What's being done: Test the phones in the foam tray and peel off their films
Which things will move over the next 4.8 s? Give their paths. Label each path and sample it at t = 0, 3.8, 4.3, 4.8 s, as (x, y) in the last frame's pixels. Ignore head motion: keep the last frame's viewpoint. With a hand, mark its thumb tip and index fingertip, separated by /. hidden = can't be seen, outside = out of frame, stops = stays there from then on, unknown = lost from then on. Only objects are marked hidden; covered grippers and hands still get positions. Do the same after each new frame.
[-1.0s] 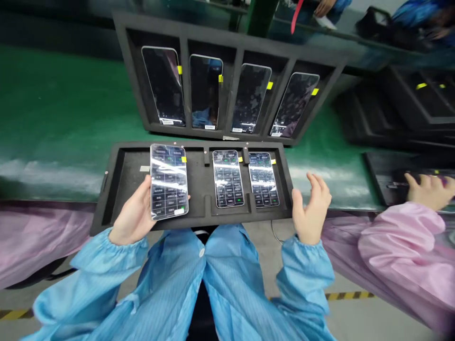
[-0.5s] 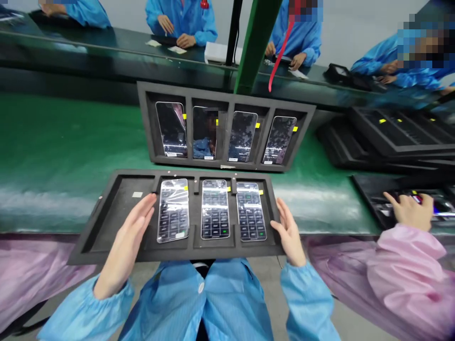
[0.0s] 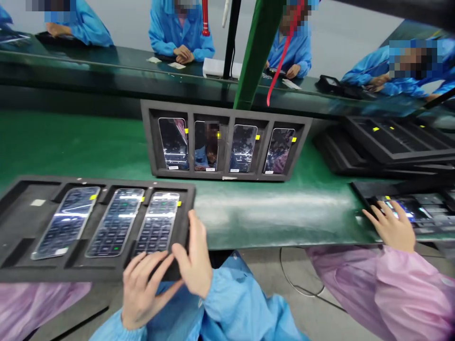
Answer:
black foam tray with four compartments: (226, 144) (226, 144) (211, 154) (181, 203)
left hand: (174, 267)/(170, 259) (152, 148)/(135, 135) unknown
right hand: (178, 246)/(191, 213) (256, 158)/(268, 149) (283, 169)/(286, 165) (257, 230)/(248, 221)

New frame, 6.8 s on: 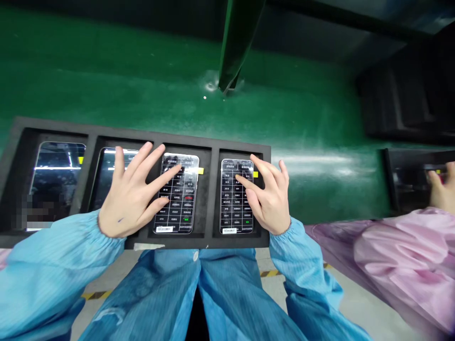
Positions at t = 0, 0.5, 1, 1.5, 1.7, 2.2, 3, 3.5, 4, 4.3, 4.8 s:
left hand: (167, 195)/(179, 166) (148, 210)/(167, 175) (177, 182)/(193, 167) (184, 175)/(201, 164) (182, 171)/(197, 156) (200, 171)/(196, 172) (197, 178)/(198, 176) (197, 184)/(196, 183) (194, 183)/(195, 183) (192, 192)/(195, 190) (196, 191)/(193, 189)
right hand: (249, 187)/(237, 179) (265, 202)/(249, 189) (254, 190)/(254, 175) (251, 186)/(251, 171) (258, 191)/(255, 181) (256, 184)/(251, 173) (261, 184)/(249, 177) (262, 190)/(249, 182) (259, 191)/(247, 183) (262, 196)/(247, 186) (258, 196)/(245, 187)

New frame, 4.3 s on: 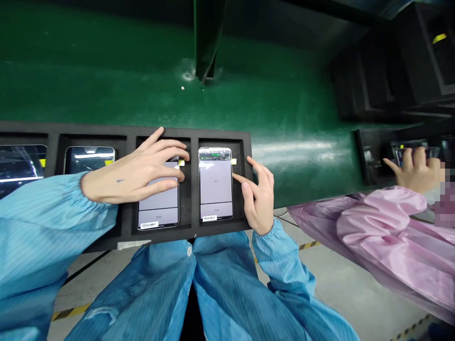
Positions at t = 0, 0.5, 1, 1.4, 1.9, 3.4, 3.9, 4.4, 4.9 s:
left hand: (177, 185)/(181, 184) (180, 183)/(179, 183) (112, 215)/(140, 184) (149, 214)/(151, 180) (144, 207)/(150, 174) (150, 184)/(159, 160) (102, 198)/(104, 155) (136, 173)/(139, 149) (134, 173)/(143, 148)
right hand: (247, 182)/(233, 174) (244, 183)/(231, 175) (232, 202)/(221, 187) (220, 200)/(216, 178) (228, 192)/(219, 177) (217, 180)/(216, 156) (390, 157)/(367, 144) (227, 167)/(221, 148) (205, 169)/(201, 151)

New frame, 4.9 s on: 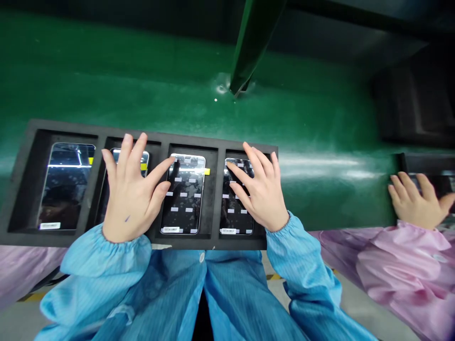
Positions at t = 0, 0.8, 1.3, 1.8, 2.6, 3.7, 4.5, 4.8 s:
left hand: (165, 180)/(177, 157) (177, 183)/(185, 152) (183, 186)/(193, 160) (187, 188)/(197, 157) (183, 202)/(195, 177) (167, 202)/(181, 179) (157, 188)/(145, 154) (167, 189)/(153, 156)
right hand: (231, 183)/(228, 164) (250, 182)/(246, 168) (257, 181)/(253, 168) (260, 194)/(248, 187) (238, 195)/(231, 185) (246, 197)/(236, 188) (235, 208)/(225, 198) (235, 207)/(226, 198)

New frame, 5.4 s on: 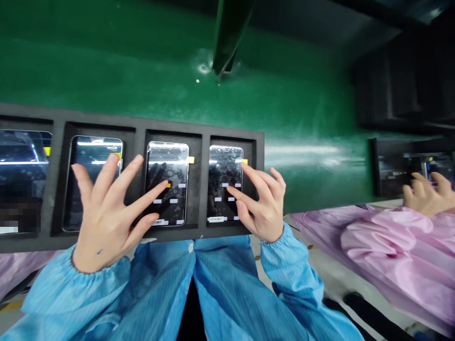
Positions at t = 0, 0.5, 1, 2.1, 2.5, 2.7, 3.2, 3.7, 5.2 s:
left hand: (154, 209)/(168, 186) (168, 211)/(182, 186) (132, 245)/(155, 205) (142, 247)/(164, 207) (139, 226)/(155, 202) (145, 215)/(144, 181) (159, 218)/(144, 163) (151, 258)/(171, 228) (155, 256)/(154, 217)
right hand: (240, 198)/(228, 190) (250, 198)/(236, 189) (246, 211)/(232, 204) (230, 210)/(219, 203) (233, 218)/(218, 210) (231, 219)/(216, 212) (227, 231)/(212, 224) (234, 232)/(219, 225) (265, 218)/(253, 202)

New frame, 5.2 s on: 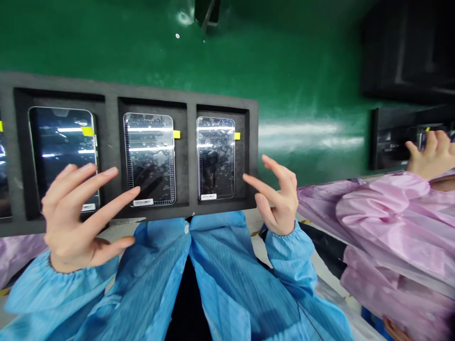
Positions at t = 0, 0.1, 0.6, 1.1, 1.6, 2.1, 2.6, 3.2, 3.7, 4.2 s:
left hand: (143, 233)/(134, 193) (148, 224)/(141, 195) (166, 219)/(166, 201) (128, 156)/(143, 123) (140, 150)/(141, 105) (125, 132)/(138, 113) (138, 143)/(154, 120) (166, 146)/(185, 122) (165, 146)/(184, 123) (154, 149)/(162, 118)
right hand: (258, 192)/(246, 176) (255, 185)/(257, 159) (262, 179)/(285, 139) (227, 140)/(218, 124) (225, 136)/(215, 120) (253, 141)/(244, 126) (256, 132)/(246, 127) (253, 135)/(245, 127) (246, 135)/(239, 126) (232, 137)/(225, 127)

